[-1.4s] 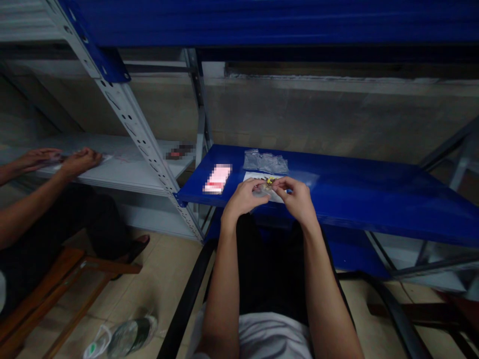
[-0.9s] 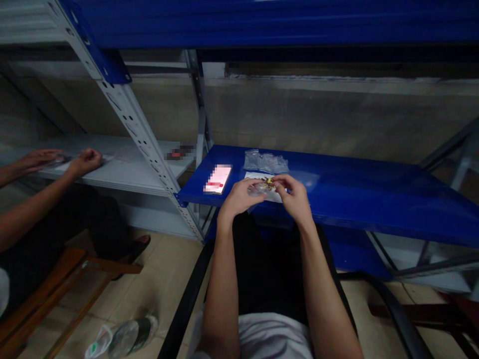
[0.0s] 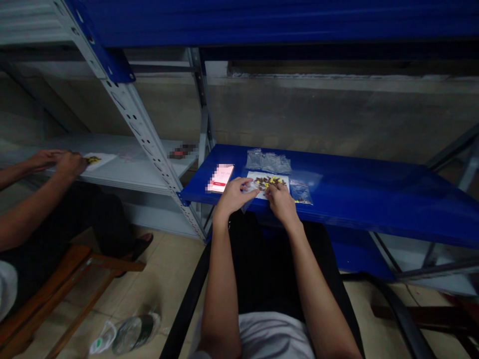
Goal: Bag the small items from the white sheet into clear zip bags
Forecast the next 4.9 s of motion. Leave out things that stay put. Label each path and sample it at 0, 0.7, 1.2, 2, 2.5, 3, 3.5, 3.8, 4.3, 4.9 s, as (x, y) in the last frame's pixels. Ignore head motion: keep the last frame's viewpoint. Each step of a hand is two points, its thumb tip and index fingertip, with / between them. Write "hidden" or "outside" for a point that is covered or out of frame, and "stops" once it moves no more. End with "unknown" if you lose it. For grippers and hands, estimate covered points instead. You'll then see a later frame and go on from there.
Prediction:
left hand: (258, 191)/(254, 181) (266, 198)/(267, 189) (256, 190)/(251, 182) (262, 197)/(262, 189) (255, 193)/(251, 183) (251, 191)/(248, 183) (259, 194)/(257, 185) (257, 192)/(254, 182) (251, 188)/(246, 180) (258, 193)/(256, 183)
right hand: (269, 194)/(266, 194) (267, 188)/(262, 186) (265, 190)/(262, 189) (264, 188)/(260, 189) (262, 189)/(258, 188) (257, 190)/(253, 190) (257, 184)/(253, 185) (262, 182)/(257, 182) (262, 190)/(258, 191) (255, 182)/(252, 185)

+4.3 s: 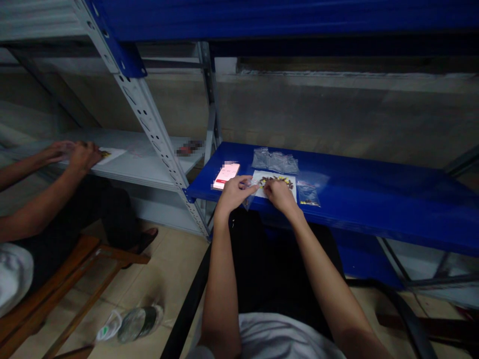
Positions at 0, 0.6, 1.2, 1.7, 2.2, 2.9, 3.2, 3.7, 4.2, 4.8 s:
small clear zip bag: (250, 190) (256, 190) (249, 191) (251, 192) (263, 190) (291, 192) (295, 194) (302, 193) (306, 199) (315, 203)
small yellow piece: hidden hidden hidden hidden hidden (286, 201) (294, 206) (305, 204) (306, 210) (317, 215)
left hand: (258, 187)/(253, 178) (265, 192)/(263, 182) (257, 187)/(252, 178) (259, 190)/(255, 181) (271, 192)/(272, 181) (294, 181)/(291, 171) (297, 180)/(293, 175) (296, 180)/(293, 182) (307, 185)/(305, 187) (318, 192)/(312, 187)
right hand: (269, 190)/(264, 191) (263, 181)/(259, 184) (264, 185)/(261, 187) (266, 180)/(262, 183) (269, 185)/(267, 190) (302, 182)/(304, 175) (306, 181)/(309, 181) (312, 180)/(312, 184) (308, 184)/(308, 188) (318, 189)/(318, 191)

